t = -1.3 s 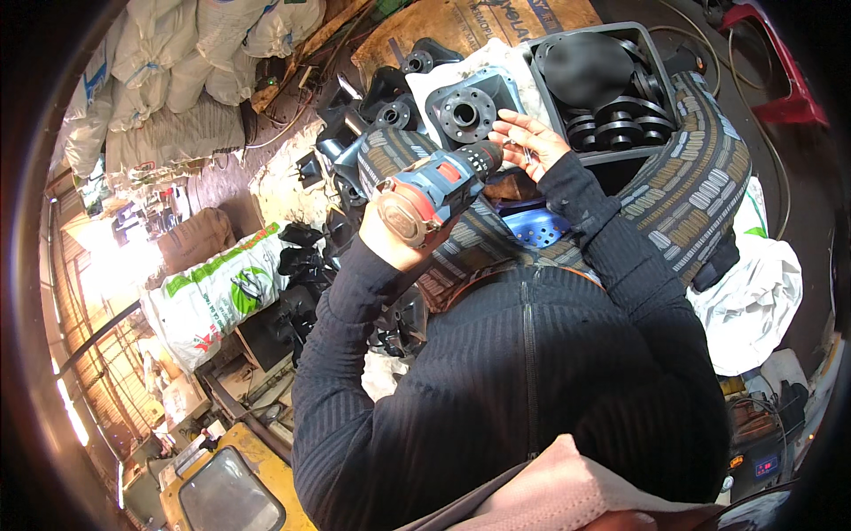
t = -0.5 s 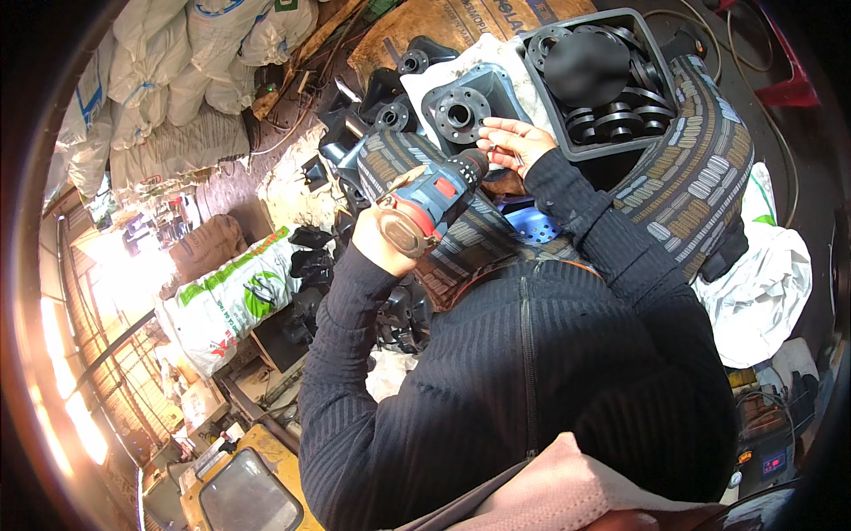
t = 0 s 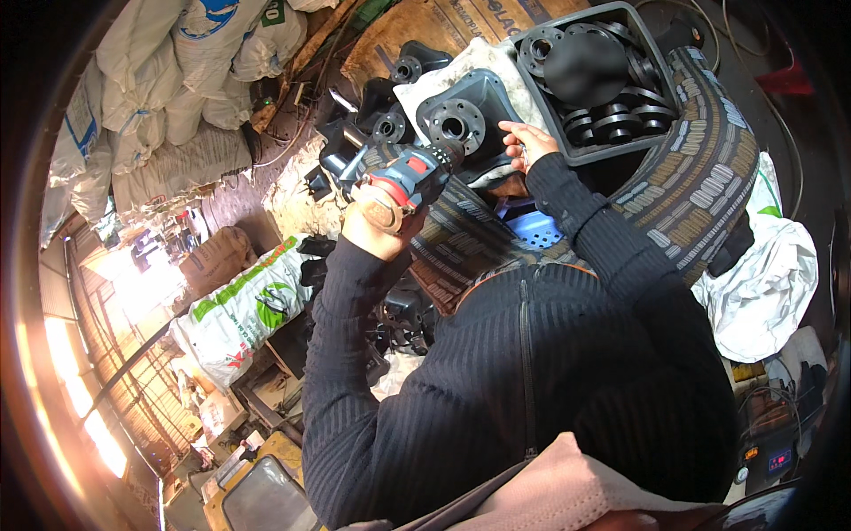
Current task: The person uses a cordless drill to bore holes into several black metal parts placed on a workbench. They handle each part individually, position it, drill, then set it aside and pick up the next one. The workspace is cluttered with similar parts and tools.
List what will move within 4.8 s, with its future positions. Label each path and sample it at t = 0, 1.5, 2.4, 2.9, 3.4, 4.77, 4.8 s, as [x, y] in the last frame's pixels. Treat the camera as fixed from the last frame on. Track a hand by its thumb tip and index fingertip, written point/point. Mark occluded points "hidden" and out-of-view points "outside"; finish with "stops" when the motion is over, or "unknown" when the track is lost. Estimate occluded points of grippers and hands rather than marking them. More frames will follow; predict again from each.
blue and red cordless drill: [403, 183] [429, 163] [423, 236] [390, 209] [381, 212] [394, 148] [394, 146]
handful of small screws: [524, 155] hidden [510, 177] [488, 174] hidden hidden hidden
left hand: [424, 215]/[414, 182] [434, 204]/[423, 166] [441, 256]/[443, 230] [404, 235]/[396, 207] [425, 232]/[414, 210] [413, 179]/[408, 148] [409, 177]/[408, 146]
right hand: [512, 128]/[501, 126] [510, 107]/[507, 107] [503, 151]/[476, 149] [471, 152]/[462, 145] [473, 155]/[466, 147] [477, 134]/[482, 140] [477, 133]/[482, 140]

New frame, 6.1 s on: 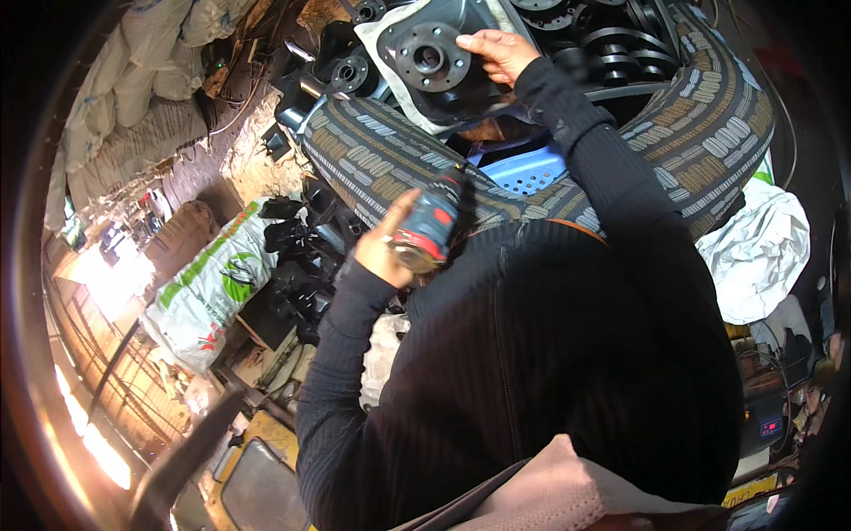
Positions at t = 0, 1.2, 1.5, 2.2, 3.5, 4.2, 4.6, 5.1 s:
blue and red cordless drill: [429, 223] [434, 235] [434, 235] [434, 235] [434, 235] [361, 198] [381, 187] [383, 185]
handful of small screws: hidden hidden hidden hidden hidden [529, 51] [505, 94] [499, 101]
black square horn with fitted flange: [436, 60] [290, 109] [296, 101] stops
round black flange with holes: hidden [624, 60] [626, 61] [630, 40] [450, 46] [444, 47] stops
left hand: [424, 252]/[414, 193] [283, 156]/[292, 151] [414, 217]/[416, 215] [356, 253]/[355, 252] [401, 265]/[393, 222] [396, 223]/[389, 195] [423, 210]/[413, 171] [415, 211]/[412, 173]
right hand: [461, 40]/[465, 49] [642, 67]/[650, 51] [644, 71]/[654, 62] [675, 38]/[660, 38] [475, 30]/[480, 35] [506, 25]/[492, 27] [493, 66]/[459, 55] [484, 70]/[451, 63]

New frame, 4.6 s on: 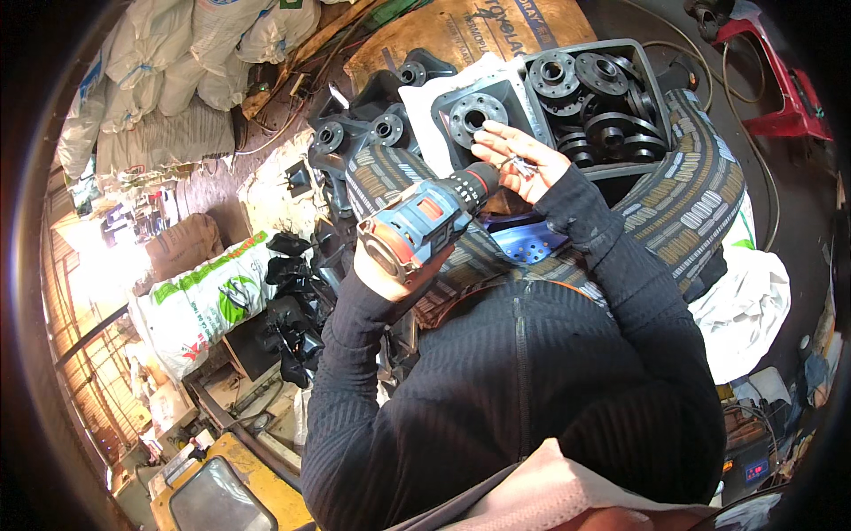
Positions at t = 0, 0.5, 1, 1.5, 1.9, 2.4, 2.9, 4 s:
blue and red cordless drill: [419, 222] [418, 222] [403, 219] [411, 222] [386, 184] [390, 144] [382, 121] [400, 122]
handful of small screws: [523, 166] [516, 172] [513, 173] [509, 179] [524, 182] hidden hidden hidden
left hand: [446, 249]/[445, 214] [439, 251]/[443, 217] [428, 247]/[429, 218] [430, 248]/[429, 211] [407, 211]/[409, 175] [400, 178]/[400, 145] [401, 156]/[385, 116] [409, 150]/[408, 125]
right hand: [516, 141]/[490, 129] [509, 143]/[482, 134] [509, 146]/[484, 137] [500, 153]/[484, 147] [517, 146]/[503, 148] [492, 117]/[497, 129] [485, 113]/[491, 128] [488, 130]/[504, 140]

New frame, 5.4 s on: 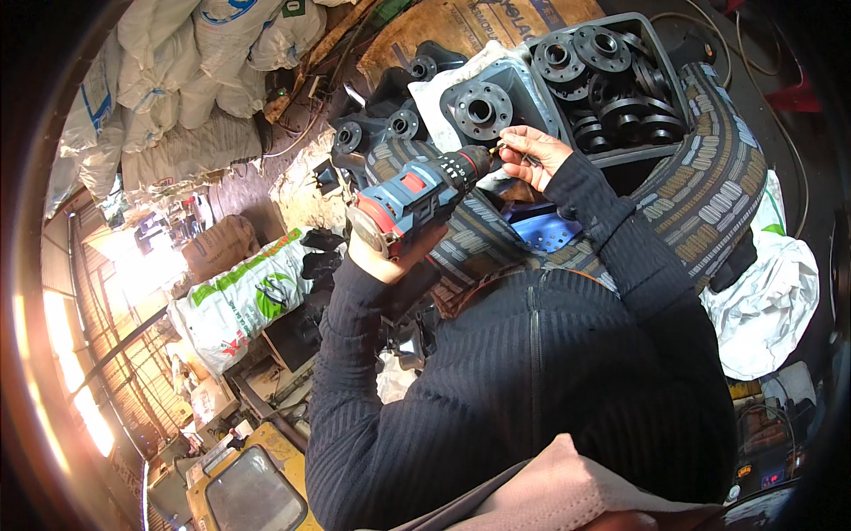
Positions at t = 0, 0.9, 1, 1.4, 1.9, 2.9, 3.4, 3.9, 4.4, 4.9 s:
blue and red cordless drill: [412, 199] [430, 152] [431, 146] [439, 122] [450, 148] [445, 202] [427, 202] [423, 204] [425, 208] [407, 180]
handful of small screws: [529, 161] hidden hidden hidden hidden [537, 145] hidden hidden hidden hidden
left hand: [439, 232]/[437, 202] [445, 180]/[448, 152] [443, 174]/[449, 151] [446, 155]/[440, 133] [437, 172]/[447, 133] [472, 233]/[463, 193] [459, 231]/[453, 198] [452, 234]/[445, 204] [447, 238]/[443, 204] [423, 210]/[414, 180]
right hand: [512, 136]/[502, 136] [508, 110]/[509, 115] [506, 112]/[509, 120] [504, 120]/[511, 126] [500, 124]/[505, 133] [534, 120]/[514, 102] [521, 123]/[506, 135] [512, 131]/[488, 136] [502, 134]/[482, 144] [504, 119]/[507, 122]

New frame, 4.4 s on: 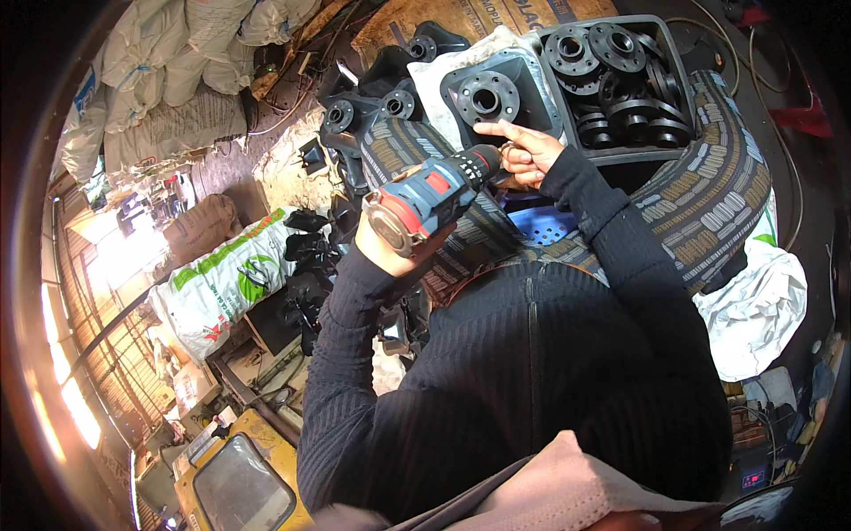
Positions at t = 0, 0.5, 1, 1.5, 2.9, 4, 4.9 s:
blue and red cordless drill: [425, 196] [403, 169] [405, 172] [411, 169] [454, 185] [460, 198] [414, 126]
left hand: [448, 229]/[445, 193] [420, 197]/[412, 165] [410, 193]/[414, 165] [416, 186]/[421, 161] [482, 222]/[476, 179] [472, 224]/[467, 172] [439, 152]/[424, 115]
right hand: [507, 122]/[484, 131] [507, 105]/[509, 108] [503, 105]/[505, 111] [503, 105]/[504, 110] [555, 95]/[522, 86] [523, 115]/[510, 102] [502, 103]/[503, 108]

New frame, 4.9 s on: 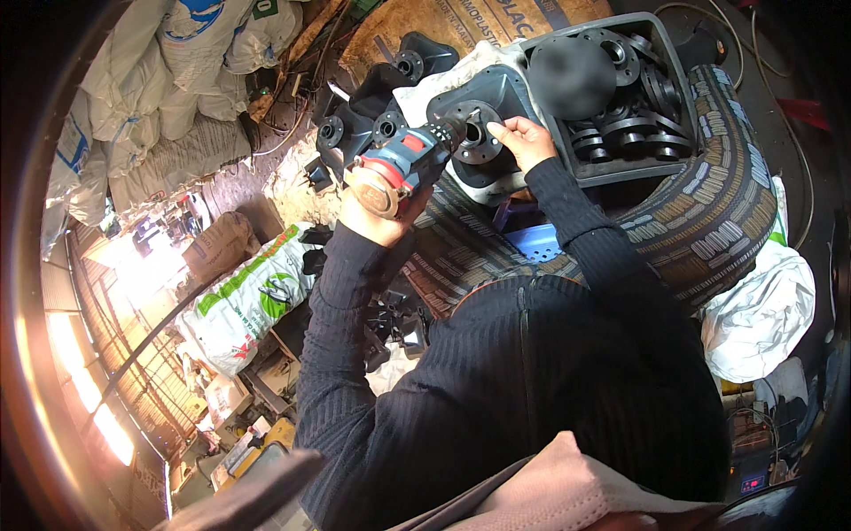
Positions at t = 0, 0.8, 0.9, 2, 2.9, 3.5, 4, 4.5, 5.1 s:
blue and red cordless drill: [403, 165] [413, 172] [410, 175] [479, 277] [479, 277] [479, 277] [479, 277] [479, 277] [487, 272]
black square horn: [481, 122] [482, 119] [481, 123] [350, 210] [412, 225] [412, 225] [412, 225] hidden hidden
round black flange with holes: [473, 133] [475, 144] [474, 148] [348, 175] [407, 217] [407, 217] [407, 217] hidden hidden
black square horn: hidden hidden hidden hidden [472, 234] [468, 242] [345, 263] [493, 139] [471, 143]
round black flange with holes: hidden hidden hidden hidden hidden hidden [643, 118] [626, 106] [508, 124]
left hand: [427, 198]/[408, 160] [415, 172]/[427, 148] [408, 177]/[422, 154] [336, 222]/[347, 215] [469, 246]/[464, 244] [484, 247]/[476, 247] [347, 267]/[341, 259] [480, 141]/[471, 132] [448, 273]/[445, 245]
right hand: [490, 126]/[493, 130] [485, 147]/[504, 155] [485, 148]/[504, 157] [410, 164]/[410, 153] [675, 129]/[662, 121] [691, 127]/[679, 117] [685, 120]/[670, 104] [634, 110]/[632, 88] [527, 110]/[530, 107]

